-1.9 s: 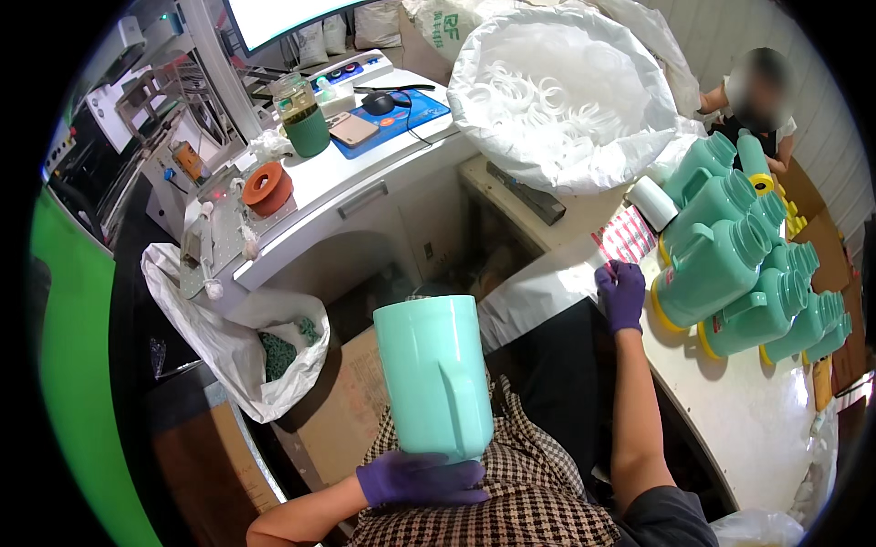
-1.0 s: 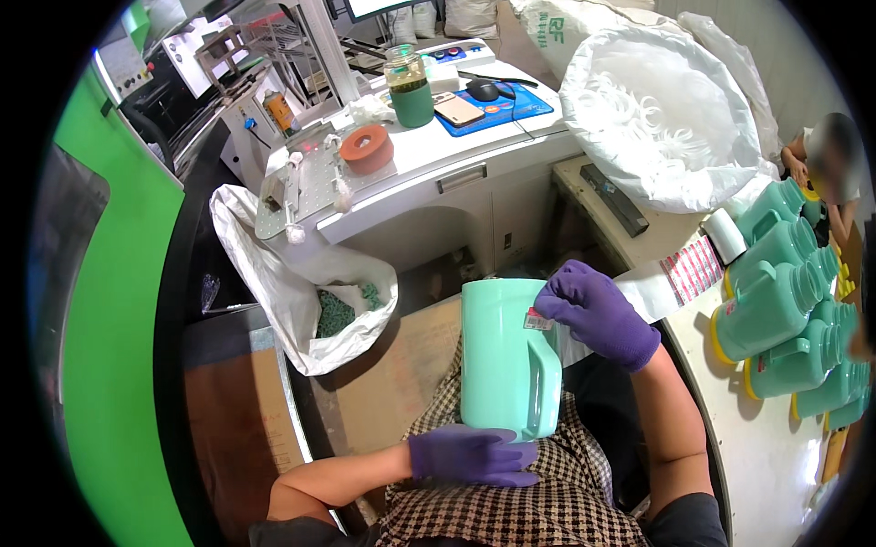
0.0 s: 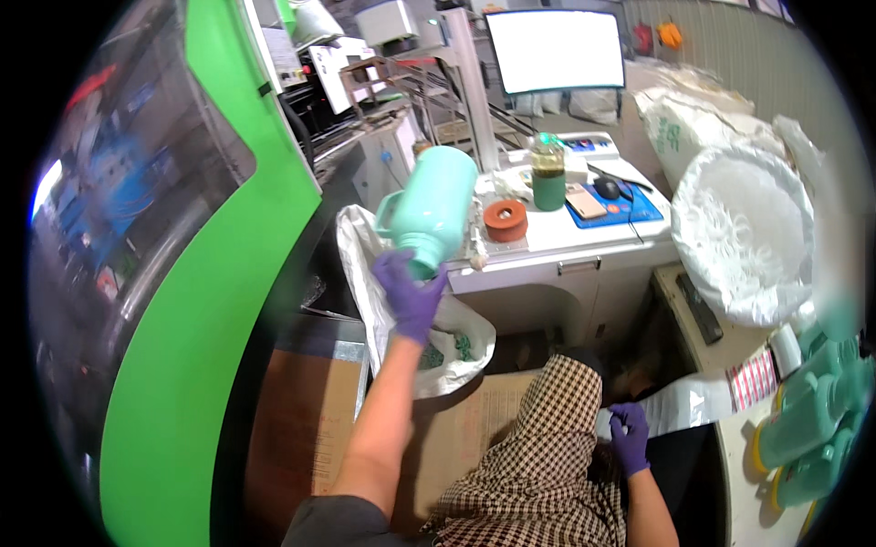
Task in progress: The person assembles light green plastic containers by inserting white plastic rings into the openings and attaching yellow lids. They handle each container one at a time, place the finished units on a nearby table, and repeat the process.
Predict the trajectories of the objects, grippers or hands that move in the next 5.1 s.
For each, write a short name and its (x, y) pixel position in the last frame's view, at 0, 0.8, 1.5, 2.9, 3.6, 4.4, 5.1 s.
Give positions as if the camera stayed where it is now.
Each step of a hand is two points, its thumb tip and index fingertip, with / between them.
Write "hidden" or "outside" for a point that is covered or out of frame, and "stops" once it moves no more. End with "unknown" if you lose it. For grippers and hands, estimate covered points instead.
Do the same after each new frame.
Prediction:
light green plastic container with handle: (434, 208) (450, 195) stops
light green plastic container with handle: hidden hidden hidden (321, 491) (334, 438) (484, 428) (490, 418)
left hand: (442, 268)/(411, 252) (468, 233)/(430, 207) (558, 411)/(563, 383) (312, 476)/(296, 480) (353, 455)/(323, 434) (521, 454)/(499, 400) (543, 477)/(555, 427)
right hand: (615, 417)/(613, 411) (578, 449)/(577, 441) (566, 459)/(565, 453) (592, 471)/(596, 466) (581, 430)/(582, 415) (502, 466)/(520, 408) (541, 490)/(543, 467)

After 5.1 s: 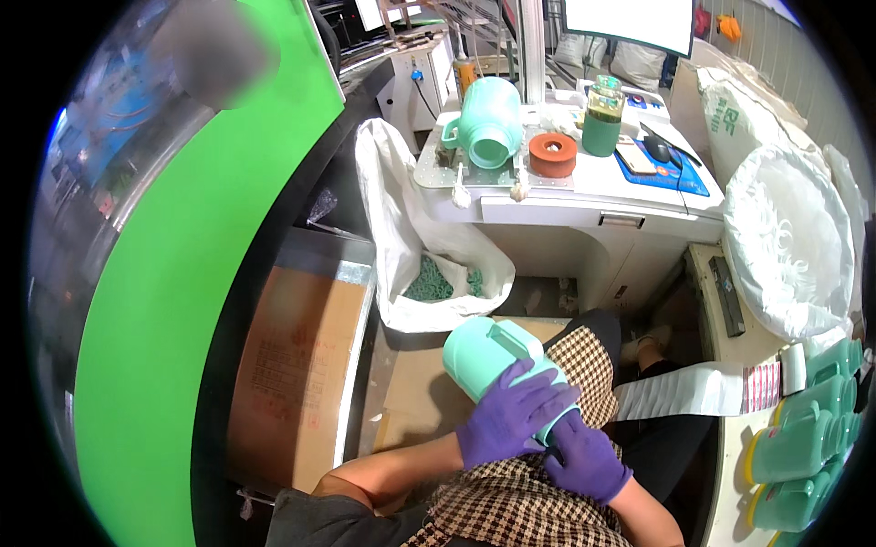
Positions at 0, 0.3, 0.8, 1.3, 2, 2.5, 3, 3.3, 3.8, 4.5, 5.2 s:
light green plastic container with handle: (504, 369) (496, 366) (471, 355) (487, 359) (474, 391) (479, 384) (486, 383) (481, 379) (493, 367) stops
light green plastic sprue piece: (513, 378) (509, 371) (502, 361) (497, 352) (489, 337) hidden hidden hidden hidden hidden hidden
left hand: (551, 441)/(577, 390) (554, 433)/(586, 392) (515, 378)/(488, 320) (550, 418)/(567, 372) (492, 428)/(480, 391) (495, 412)/(472, 403) (503, 409)/(484, 398) (515, 413)/(506, 389) (513, 399)/(496, 334) (536, 413)/(550, 348) (543, 417)/(573, 362)
right hand: (548, 455)/(553, 431) (561, 440)/(571, 421) (617, 463)/(618, 466) (554, 411)/(565, 399) (514, 351)/(507, 289) (703, 281)/(712, 261) (774, 262)/(781, 262) (778, 268)/(779, 270) (775, 242)/(786, 245) (532, 409)/(531, 400) (545, 412)/(543, 404)

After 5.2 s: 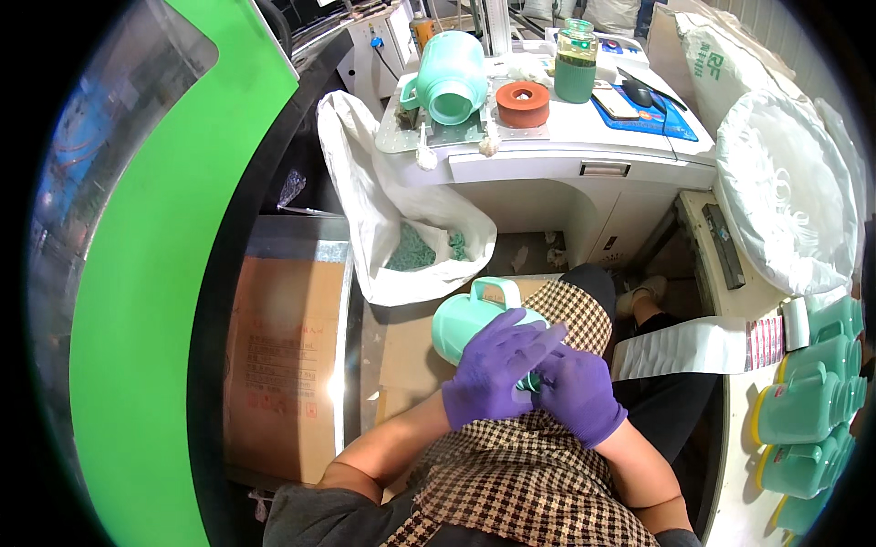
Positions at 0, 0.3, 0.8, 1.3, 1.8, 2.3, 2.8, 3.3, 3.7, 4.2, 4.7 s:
light green plastic container with handle: (450, 77) (450, 77) (450, 77) (450, 77) (450, 77) (450, 77) (450, 77) (450, 77) (450, 77) (446, 94) (603, 409)
light green plastic container with handle: (483, 335) (488, 333) (498, 332) (579, 340) (573, 356) (579, 356) (578, 358) (574, 353) (514, 316) (302, 255) (450, 81)
small red and white sticker: hidden hidden hidden hidden hidden hidden (752, 341) (621, 324) hidden hidden hidden
left hand: (538, 388)/(564, 328) (543, 383)/(559, 326) (540, 382)/(553, 328) (532, 445)/(544, 432) (526, 437)/(539, 439) (525, 440)/(549, 451) (532, 420)/(549, 426) (523, 435)/(554, 445) (489, 410)/(475, 369) (295, 352)/(256, 337) (470, 137)/(451, 111)
right hand: (539, 381)/(536, 373) (544, 380)/(536, 372) (539, 404)/(532, 374) (748, 356)/(755, 352) (742, 345)/(746, 347) (737, 352)/(745, 350) (754, 346)/(757, 347) (635, 317)/(637, 323) (632, 244)/(649, 210) (476, 152)/(471, 144) (670, 449)/(673, 426)

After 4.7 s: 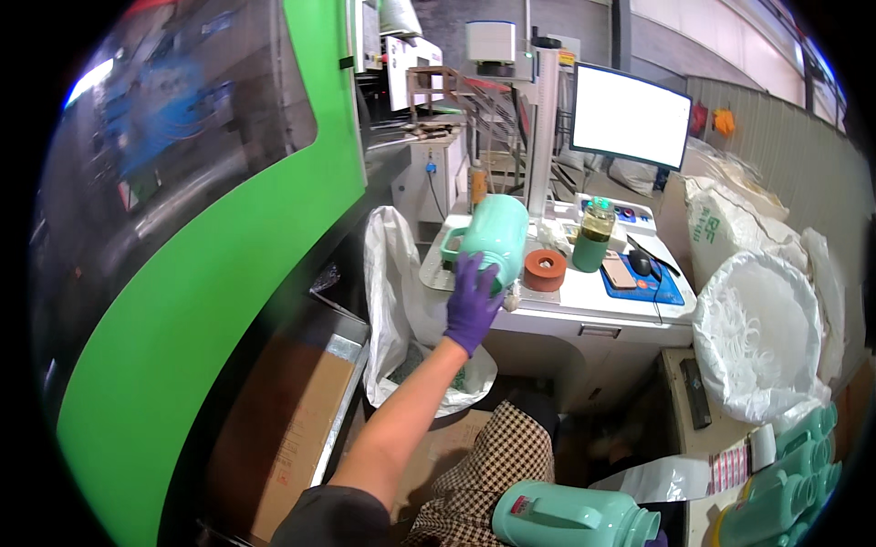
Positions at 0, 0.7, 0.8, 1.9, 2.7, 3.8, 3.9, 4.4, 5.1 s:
light green plastic container with handle: (568, 520) (571, 517) (567, 519) (599, 439) (601, 505) (602, 522) (592, 512) (606, 501) (595, 508)
yellow round lid with black center: hidden hidden hidden hidden (736, 542) outside outside (661, 537) outside
left hand: (500, 292)/(491, 269) (513, 277)/(482, 240) (521, 303)/(491, 264) (542, 387)/(555, 382) (539, 457)/(548, 457) (529, 458)/(531, 447) (529, 453)/(534, 443) (540, 475)/(554, 438) (521, 439)/(536, 436)

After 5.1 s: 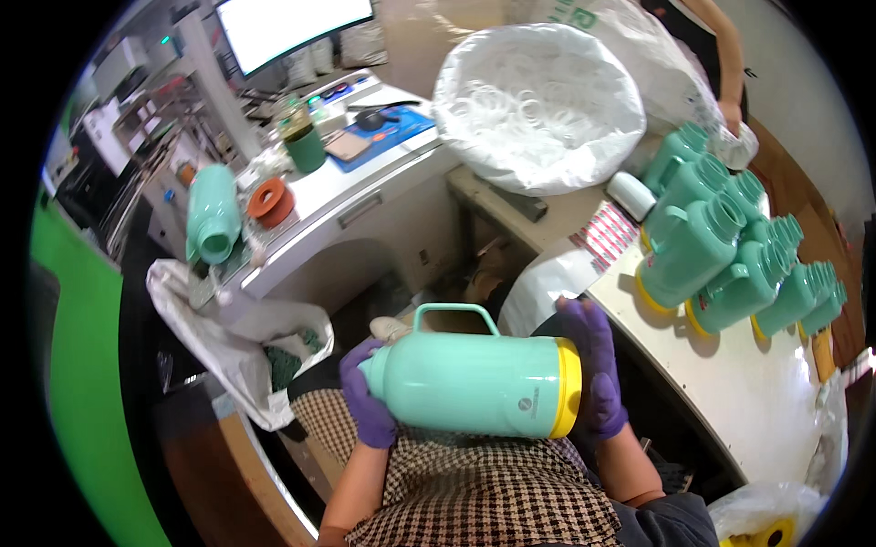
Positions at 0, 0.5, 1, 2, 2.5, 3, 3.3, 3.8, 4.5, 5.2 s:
light green plastic container with handle: (468, 384) (700, 352) hidden hidden hidden hidden (767, 326) stops
light green plastic container with handle: (213, 212) (213, 212) (213, 212) (213, 212) (213, 212) (213, 212) (213, 212) (214, 208) (479, 385) (507, 365)
yellow round lid with black center: (567, 388) (624, 365) hidden hidden hidden hidden hidden hidden (730, 352) (730, 352)
yellow round lid with black center: hidden hidden hidden hidden hidden hidden (658, 334) (665, 337) (609, 337) (599, 331)
left hand: (355, 369)/(368, 354) (583, 430)/(598, 340) (457, 384)/(453, 357) (494, 405)/(496, 391) (478, 383)/(478, 372) (464, 374)/(465, 364) (403, 352)/(398, 336) (229, 239)/(230, 209) (356, 388)/(375, 368) (377, 368)/(400, 358)
right hand: (612, 385)/(579, 300) (651, 389)/(702, 370) (668, 350)/(689, 327) unknown

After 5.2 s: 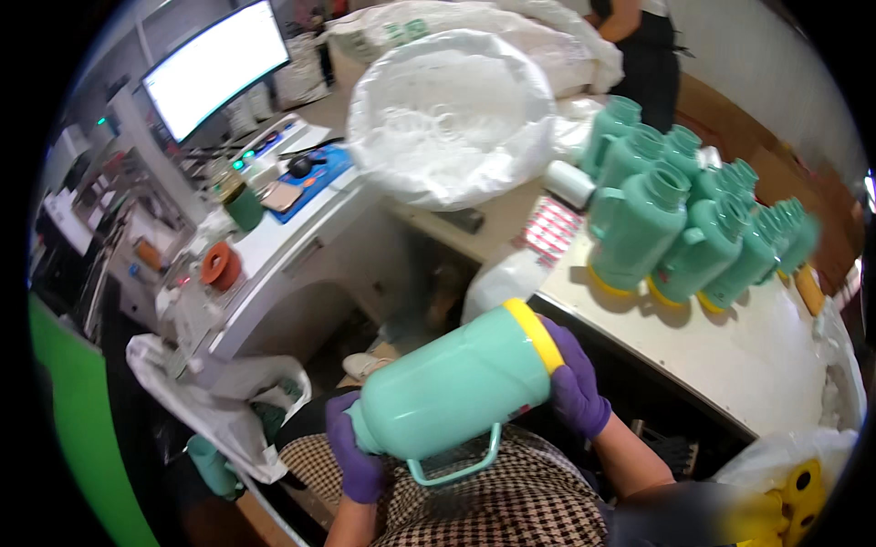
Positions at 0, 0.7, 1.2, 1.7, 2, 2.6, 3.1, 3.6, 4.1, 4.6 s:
light green plastic container with handle: (449, 390) (730, 305) hidden hidden hidden hidden hidden hidden hidden hidden
light green plastic container with handle: (213, 466) (213, 466) (213, 466) (215, 473) (243, 532) (303, 481) (292, 455) (270, 456) (299, 480) (310, 476)
yellow round lid with black center: (535, 336) (669, 337) hidden hidden hidden hidden hidden hidden hidden hidden
light green plastic sprue piece: hidden hidden hidden hidden hidden (331, 455) (291, 448) (254, 439) (219, 428) hidden
left hand: (336, 414)/(355, 400) (538, 425)/(542, 377) (263, 481)/(260, 475) (230, 465)/(221, 459) (247, 530)/(250, 528) (308, 494)/(286, 473) (253, 458)/(235, 447) (366, 448)/(333, 421) (346, 479)/(325, 487) (345, 481)/(327, 483)
right hand: (557, 380)/(537, 319) (684, 336)/(741, 337) unknown

